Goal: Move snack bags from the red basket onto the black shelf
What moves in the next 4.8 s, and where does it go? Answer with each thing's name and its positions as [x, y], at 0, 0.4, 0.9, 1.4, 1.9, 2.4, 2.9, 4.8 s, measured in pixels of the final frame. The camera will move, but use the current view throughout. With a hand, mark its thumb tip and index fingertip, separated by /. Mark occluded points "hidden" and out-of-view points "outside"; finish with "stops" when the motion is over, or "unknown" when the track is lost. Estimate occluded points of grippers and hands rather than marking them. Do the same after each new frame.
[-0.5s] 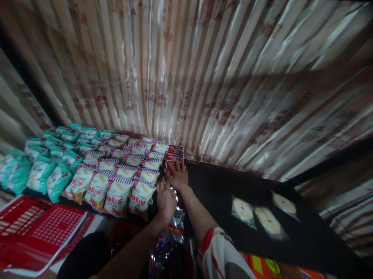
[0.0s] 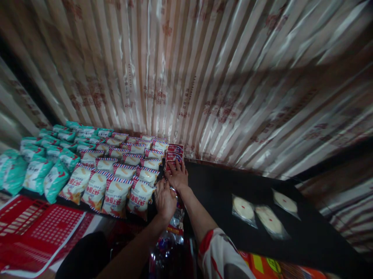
left hand: [169, 190]/[169, 181] [168, 191]/[168, 182] [168, 191]/[167, 181] [168, 192]/[166, 182] [171, 197]/[170, 185] [167, 221]/[172, 204] outside/[158, 261] outside/[143, 276]
right hand: [166, 171]/[169, 163] [167, 172]/[169, 164] [166, 171]/[169, 162] [166, 170]/[170, 161] [173, 174]/[175, 168] [176, 196]/[175, 187] [160, 259]/[151, 236] [138, 271]/[132, 269]

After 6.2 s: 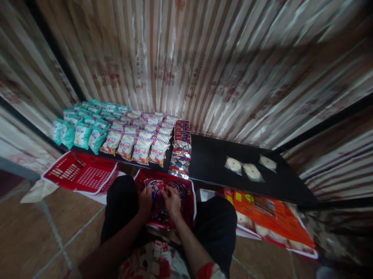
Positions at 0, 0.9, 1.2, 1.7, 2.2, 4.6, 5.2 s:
red and silver foil snack bag: [158, 201] [167, 198] [173, 197] [183, 195] [196, 189] [193, 166] [195, 157]
left hand: [149, 186]/[153, 192] [163, 176]/[160, 186] unknown
right hand: [164, 190]/[164, 188] [175, 192]/[169, 194] [181, 191]/[174, 192] [193, 188]/[185, 188] [205, 185]/[196, 182] [201, 153]/[198, 155] [202, 145]/[200, 148]

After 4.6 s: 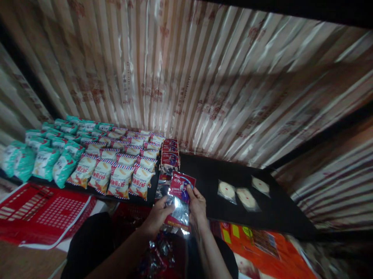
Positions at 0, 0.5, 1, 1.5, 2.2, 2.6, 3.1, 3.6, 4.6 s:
red and silver foil snack bag: [180, 201] [182, 187] [184, 185] [171, 175] [169, 179] [169, 178] [169, 182] stops
right hand: [188, 185]/[185, 185] [190, 173]/[188, 174] [191, 171]/[189, 173] [179, 161]/[178, 167] [177, 162]/[177, 165] [176, 161]/[177, 164] [176, 162]/[177, 165] [178, 163]/[182, 158] [168, 160]/[168, 156]

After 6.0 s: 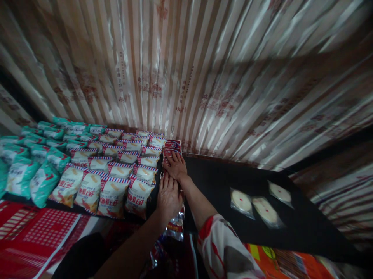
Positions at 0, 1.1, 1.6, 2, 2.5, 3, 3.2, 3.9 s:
left hand: [180, 192]/[177, 177] [180, 192]/[177, 177] [181, 191]/[177, 176] [182, 191]/[178, 177] [180, 195]/[178, 181] [177, 221]/[182, 204] [180, 240]/[184, 223] outside
right hand: [163, 163]/[166, 155] [164, 163]/[167, 155] [164, 161]/[166, 154] [174, 156]/[174, 152] [185, 169]/[183, 164] [185, 203]/[182, 192] [187, 222]/[183, 207] [162, 267]/[158, 253]

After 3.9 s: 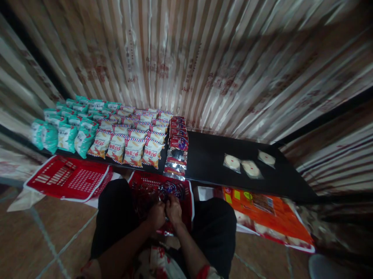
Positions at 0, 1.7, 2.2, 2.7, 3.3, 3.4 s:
red and silver foil snack bag: hidden [162, 205] [160, 205] [159, 203] [167, 200] [168, 199]
right hand: [170, 201]/[168, 195] [167, 196]/[166, 198] [167, 198]/[166, 198] [168, 197]/[166, 197] [178, 195]/[181, 183] [179, 195]/[181, 184]

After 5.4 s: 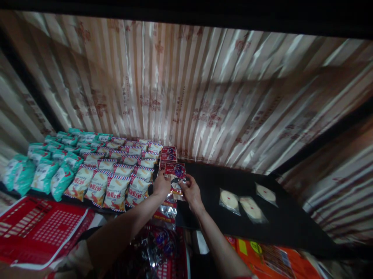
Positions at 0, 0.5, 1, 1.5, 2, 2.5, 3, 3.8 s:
red and silver foil snack bag: [174, 180] [172, 173] [170, 167] [170, 162] stops
right hand: [180, 181]/[183, 175] [179, 173]/[178, 172] [177, 167]/[175, 166] [176, 162]/[173, 161] [174, 159]/[172, 158] [174, 158]/[172, 157] [169, 156]/[167, 154] [170, 157]/[168, 153]

